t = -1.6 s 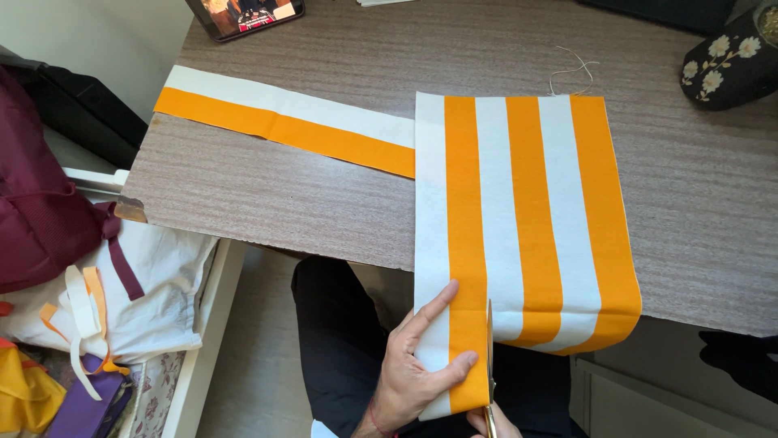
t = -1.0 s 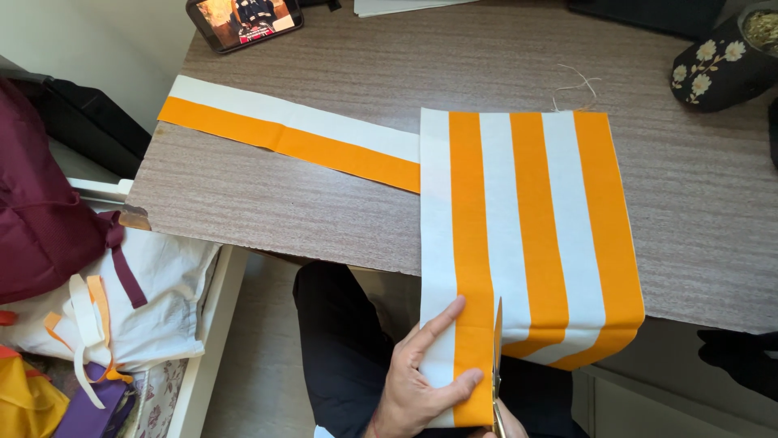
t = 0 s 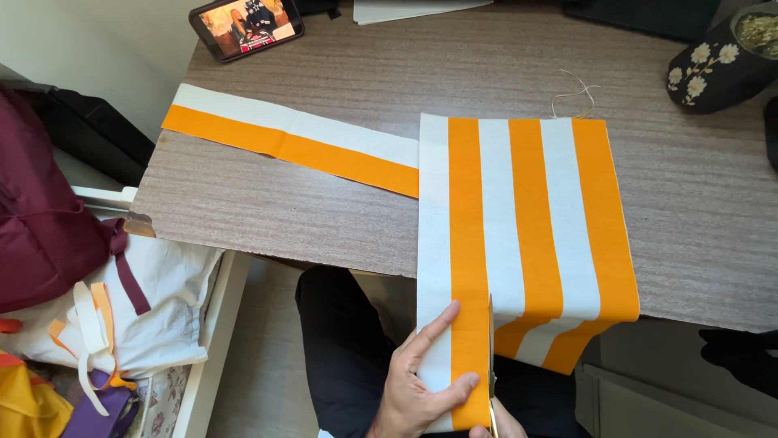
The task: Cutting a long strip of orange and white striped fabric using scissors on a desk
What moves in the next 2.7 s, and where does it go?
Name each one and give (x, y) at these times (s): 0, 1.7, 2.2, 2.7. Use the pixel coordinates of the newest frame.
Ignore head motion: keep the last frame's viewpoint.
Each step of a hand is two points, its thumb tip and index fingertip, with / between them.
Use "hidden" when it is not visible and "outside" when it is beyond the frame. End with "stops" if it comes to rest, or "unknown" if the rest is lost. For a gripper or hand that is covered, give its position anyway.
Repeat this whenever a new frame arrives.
gold-handled scissors: (491, 380) hidden (520, 352) (529, 342)
wide orange and white striped fabric: (526, 249) (542, 266) (556, 263) (562, 262)
orange and white fabric strip with clipped corner: (298, 137) (298, 137) (298, 137) (313, 138)
left hand: (476, 376)/(456, 306) (482, 405)/(471, 336) (455, 363)/(424, 293) (413, 220)/(421, 185)

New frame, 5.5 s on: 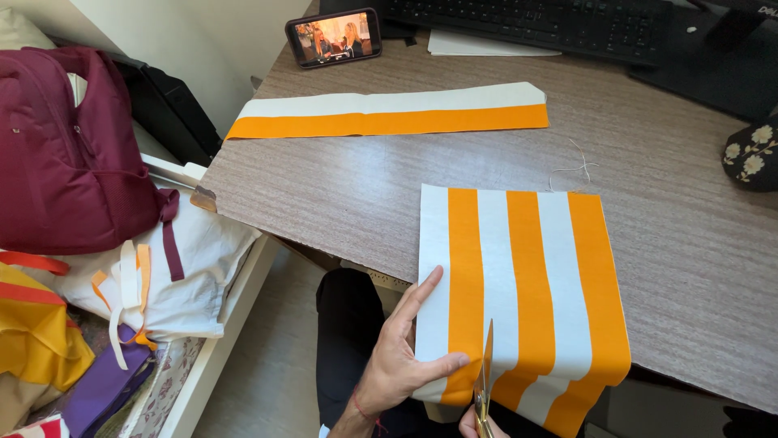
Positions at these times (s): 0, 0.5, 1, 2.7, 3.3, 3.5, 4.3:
wide orange and white striped fabric: (523, 298) (521, 298) (522, 299) (531, 306) (531, 307) (539, 313) (543, 322)
left hand: (467, 356)/(439, 269) (463, 356)/(438, 270) (466, 359)/(438, 270) (474, 375)/(448, 281) (474, 376)/(449, 283) (479, 386)/(457, 291) (480, 393)/(459, 297)

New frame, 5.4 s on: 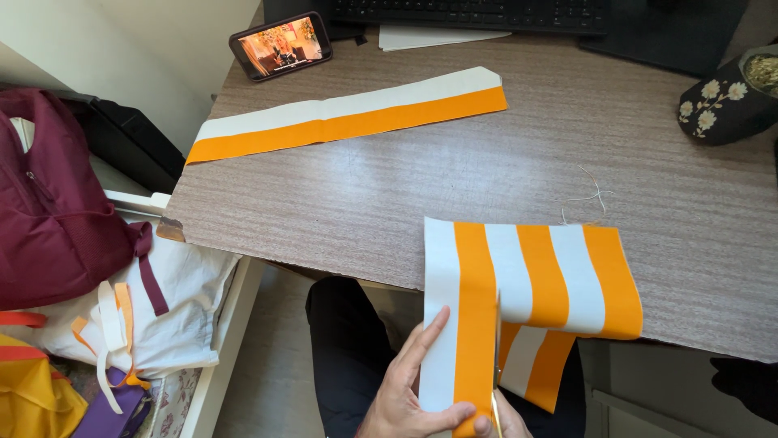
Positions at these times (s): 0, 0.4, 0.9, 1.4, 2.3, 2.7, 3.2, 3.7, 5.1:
gold-handled scissors: (497, 371) (505, 365) (506, 365) (513, 359) (512, 347) (513, 343) (517, 337) (525, 329) (582, 180)
wide orange and white striped fabric: (530, 314) (535, 311) (540, 310) (547, 313) (550, 315) (552, 315) (554, 314) (575, 312) (576, 288)
left hand: (473, 406)/(447, 311) (479, 413)/(453, 316) (480, 418)/(456, 320) (478, 431)/(461, 330) (466, 434)/(461, 337) (461, 435)/(462, 338) (462, 428)/(461, 344) (469, 417)/(464, 351) (438, 335)/(405, 246)
right hand: (481, 416)/(460, 378) (488, 408)/(467, 371) (484, 406)/(467, 374) (488, 397)/(472, 366) (492, 382)/(470, 346) (489, 379)/(470, 349) (496, 371)/(473, 337) (506, 365)/(477, 327) (557, 217)/(551, 232)

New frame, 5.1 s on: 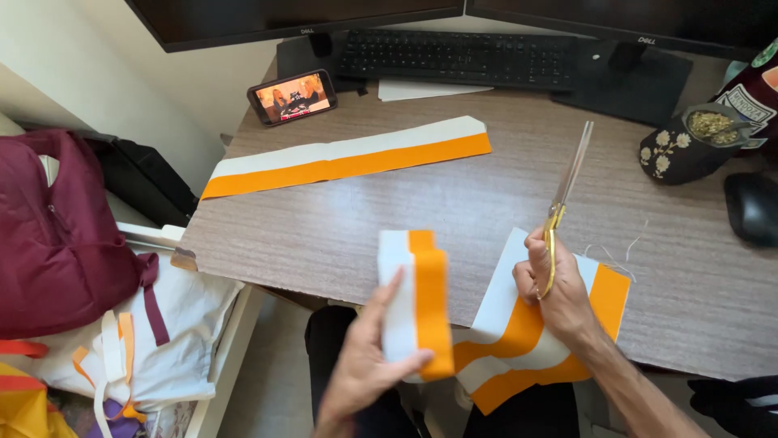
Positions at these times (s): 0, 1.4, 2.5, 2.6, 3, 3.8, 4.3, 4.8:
gold-handled scissors: (558, 212) (506, 318) (506, 290) (507, 290) (507, 291) (499, 292) stops
orange and white fabric strip with square ends: (415, 304) (377, 192) (399, 192) (425, 186) (542, 126) (429, 160) (359, 169) (358, 168)
left hand: (431, 353)/(400, 270) (416, 163)/(462, 122) (328, 201)/(330, 193) (369, 185)/(375, 178) (540, 52)/(539, 54) (289, 90)/(286, 88) (233, 173)/(227, 169) (321, 185)/(325, 158)
right hand: (537, 244)/(534, 259) (505, 377)/(524, 340) (501, 353)/(512, 328) (501, 353)/(511, 328) stops

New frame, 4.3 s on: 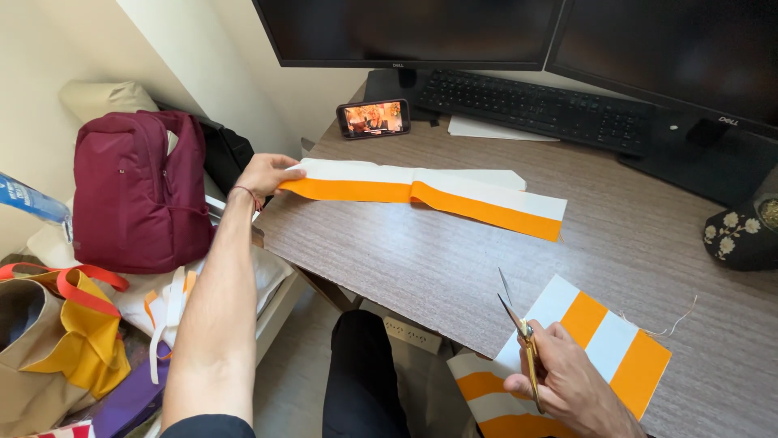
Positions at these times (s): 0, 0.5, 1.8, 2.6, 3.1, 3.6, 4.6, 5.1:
gold-handled scissors: (524, 328) (528, 331) (492, 290) (527, 274) (578, 267) (593, 228) outside outside
wide orange and white striped fabric: (577, 353) (577, 353) (559, 360) (567, 354) (589, 355) (585, 334) (587, 305) (584, 301)
left hand: (307, 171)/(303, 167) (380, 196)/(388, 172) (477, 382)/(468, 348) (504, 398)/(499, 388) outside/(522, 412) outside/(498, 396) (486, 417)/outside (495, 428)/outside
right hand: (508, 385)/(534, 370) (514, 386)/(538, 369) (496, 347)/(525, 327) (521, 314)/(566, 292) (558, 298)/(603, 261) (567, 257)/(615, 238) outside unknown

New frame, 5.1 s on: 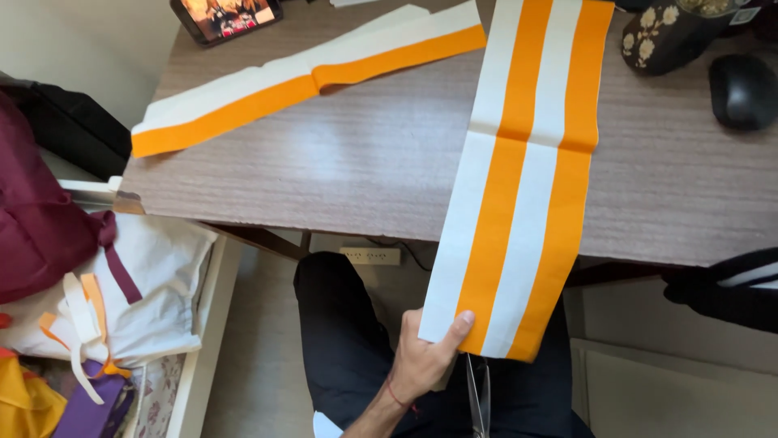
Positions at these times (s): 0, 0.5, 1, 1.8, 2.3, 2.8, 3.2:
gold-handled scissors: (534, 362) (501, 401) (503, 401) stops
wide orange and white striped fabric: (525, 164) (528, 176) (530, 182) (531, 181) (530, 180) (530, 181) (533, 186)
left hand: (469, 316)/(451, 341) (505, 343)/(489, 356) (511, 346)/(499, 352) (514, 343)/(503, 352) (514, 343)/(503, 350) (515, 343)/(504, 348) (514, 353)/(500, 363)

